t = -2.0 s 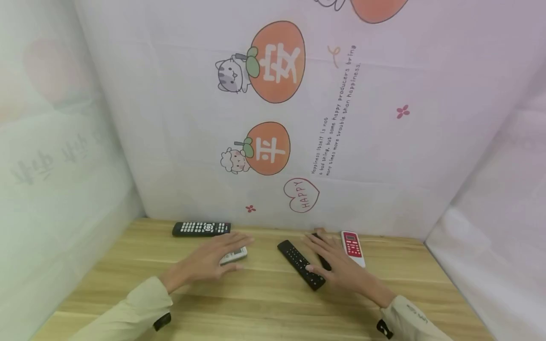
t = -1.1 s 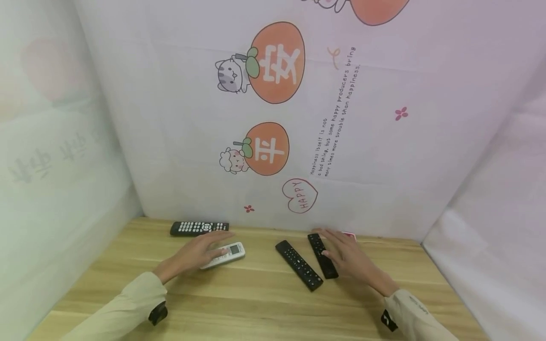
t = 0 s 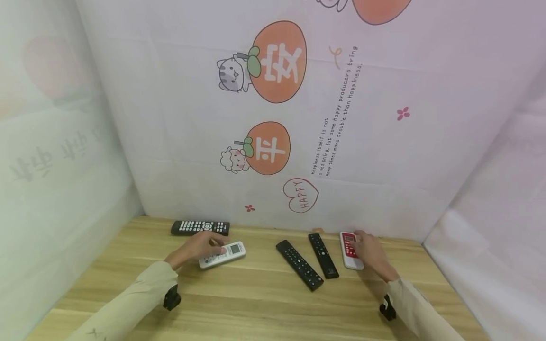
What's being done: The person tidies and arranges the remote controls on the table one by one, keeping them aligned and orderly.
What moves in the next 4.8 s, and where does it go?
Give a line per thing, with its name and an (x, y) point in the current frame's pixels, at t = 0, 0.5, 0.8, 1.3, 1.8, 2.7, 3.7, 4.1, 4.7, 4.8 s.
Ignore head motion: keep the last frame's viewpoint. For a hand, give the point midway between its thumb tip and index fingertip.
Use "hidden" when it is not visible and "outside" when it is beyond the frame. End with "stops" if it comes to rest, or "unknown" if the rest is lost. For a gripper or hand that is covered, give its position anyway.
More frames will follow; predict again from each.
red and white remote: (351, 250) (350, 252) (348, 251) (349, 251) (349, 247) (327, 250) (295, 273) (284, 284) (277, 295) (277, 296)
right hand: (358, 238) (364, 243) (363, 245) (362, 242) (364, 237) (341, 240) (307, 258) (295, 268) (286, 280) (285, 281)

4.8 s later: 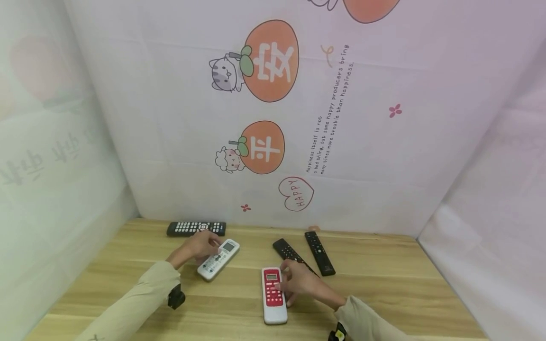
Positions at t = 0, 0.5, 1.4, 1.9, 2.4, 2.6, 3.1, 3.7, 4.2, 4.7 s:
long black remote with dark buttons: (296, 262) (296, 262) (296, 262) (296, 262) (295, 262) (297, 260) (302, 255) (296, 245) (296, 241) (296, 253)
right hand: (282, 279) (281, 279) (290, 256) (298, 249) (301, 263) (305, 263) (305, 256) (299, 245) (304, 226) (306, 237)

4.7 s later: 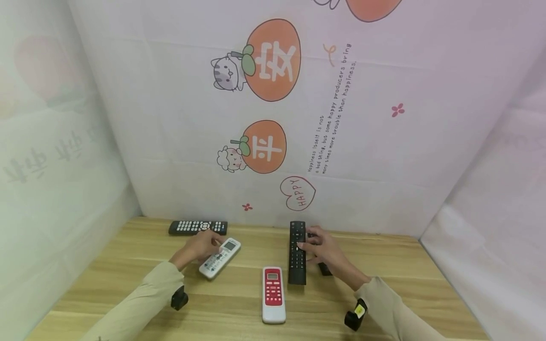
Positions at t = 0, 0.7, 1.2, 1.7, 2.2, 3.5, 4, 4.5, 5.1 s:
long black remote with dark buttons: (298, 253) (299, 269) (300, 287) (299, 293) stops
right hand: (307, 237) (309, 251) (308, 268) (310, 275) (309, 273) (318, 249) (324, 240) stops

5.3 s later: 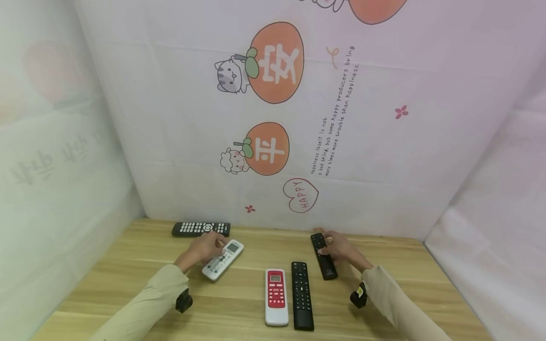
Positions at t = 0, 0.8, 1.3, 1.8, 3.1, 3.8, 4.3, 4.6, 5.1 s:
shorter black remote: (324, 257) (325, 261) (322, 268) (325, 279) (324, 294) stops
right hand: (328, 245) (331, 245) (329, 251) (332, 260) (332, 276) (329, 274) stops

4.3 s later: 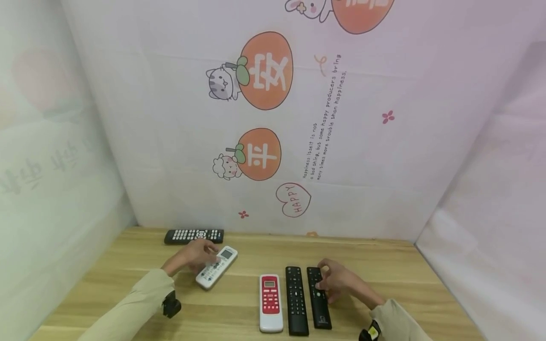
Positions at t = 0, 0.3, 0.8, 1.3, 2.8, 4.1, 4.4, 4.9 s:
white remote with screen: (217, 267) (217, 267) (218, 267) (215, 271) (236, 292) (239, 296) stops
left hand: (224, 256) (225, 257) (225, 258) (221, 262) (241, 275) (242, 280) (242, 278) (233, 261)

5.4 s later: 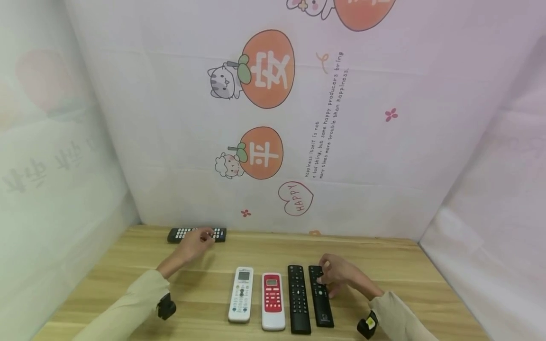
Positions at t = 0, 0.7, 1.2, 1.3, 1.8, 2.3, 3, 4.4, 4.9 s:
black remote with white buttons: (196, 235) (196, 235) (195, 243) (195, 245) (193, 254) (193, 259) (201, 263) (212, 292) (213, 296)
left hand: (219, 237) (212, 231) (207, 241) (207, 243) (205, 245) (203, 248) (210, 247) (218, 266) (219, 270)

